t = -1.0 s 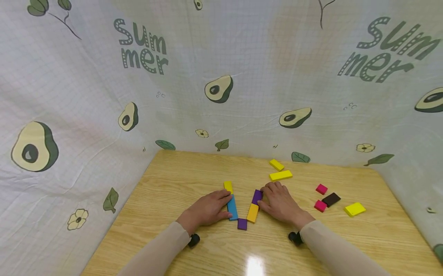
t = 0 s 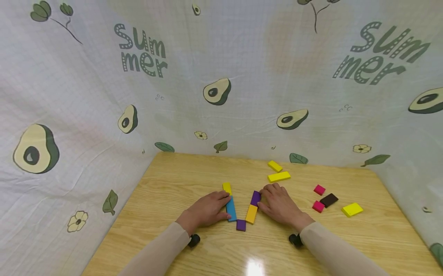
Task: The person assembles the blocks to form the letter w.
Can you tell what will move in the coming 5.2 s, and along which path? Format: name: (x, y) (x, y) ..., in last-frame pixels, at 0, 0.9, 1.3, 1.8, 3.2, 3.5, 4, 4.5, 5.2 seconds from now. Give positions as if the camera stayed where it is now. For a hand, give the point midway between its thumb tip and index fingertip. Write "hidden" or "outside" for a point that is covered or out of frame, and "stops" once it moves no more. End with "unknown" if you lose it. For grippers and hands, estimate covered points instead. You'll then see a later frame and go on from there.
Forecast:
left hand: (232, 210) (238, 208) (254, 211) (257, 212) stops
right hand: (261, 201) (262, 201) (262, 200) (263, 199) (303, 198) (314, 203) (323, 209) (324, 210) (318, 209)

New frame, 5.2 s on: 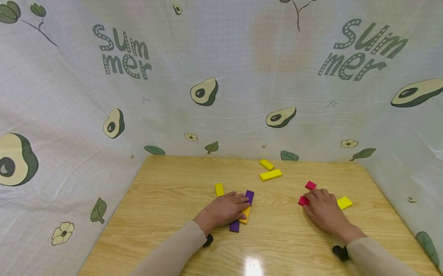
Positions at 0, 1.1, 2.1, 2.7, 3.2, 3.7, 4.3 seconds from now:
small pink square block: (304, 201) (292, 200) (266, 191) (260, 191) stops
right hand: (309, 205) (297, 203) (272, 194) (264, 192) stops

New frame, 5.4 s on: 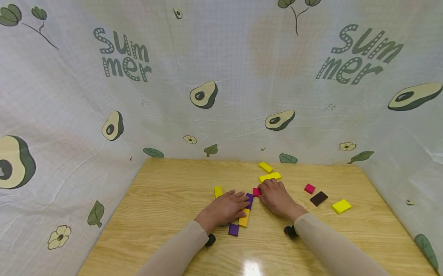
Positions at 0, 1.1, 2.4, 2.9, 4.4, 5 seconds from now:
right hand: (261, 195) (261, 195) (261, 195) (262, 194) (321, 199) (324, 201)

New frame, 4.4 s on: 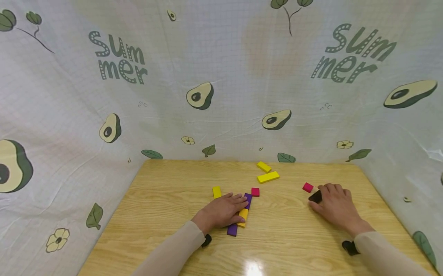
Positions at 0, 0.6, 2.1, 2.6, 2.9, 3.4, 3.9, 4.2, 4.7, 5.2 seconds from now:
dark brown rectangular block: (316, 197) (316, 197) (309, 200) (302, 199) (291, 197) (272, 200) (266, 204) stops
right hand: (318, 197) (322, 199) (313, 203) (307, 201) (295, 199) (276, 201) (269, 206) stops

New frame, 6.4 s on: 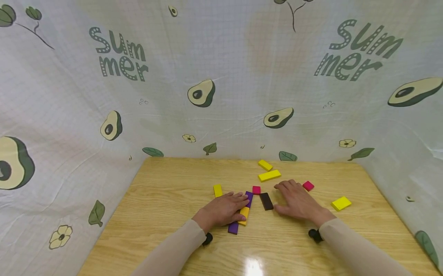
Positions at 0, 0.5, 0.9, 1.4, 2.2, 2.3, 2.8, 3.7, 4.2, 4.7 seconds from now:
wide yellow rectangular block: (341, 203) (341, 203) (341, 203) (341, 203) (341, 203) (340, 203) (330, 207) (302, 210) (284, 217) (277, 221)
right hand: (277, 198) (285, 193) (307, 193) (336, 199) (348, 208) (346, 208) (334, 210) (305, 214) (287, 220) (279, 224)

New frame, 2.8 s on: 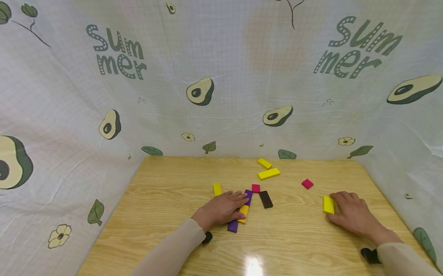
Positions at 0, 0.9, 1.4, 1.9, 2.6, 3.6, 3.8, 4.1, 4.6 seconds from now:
wide yellow rectangular block: (329, 205) (301, 208) (283, 215) (276, 220) (274, 217) stops
right hand: (333, 208) (305, 212) (286, 219) (278, 223) stops

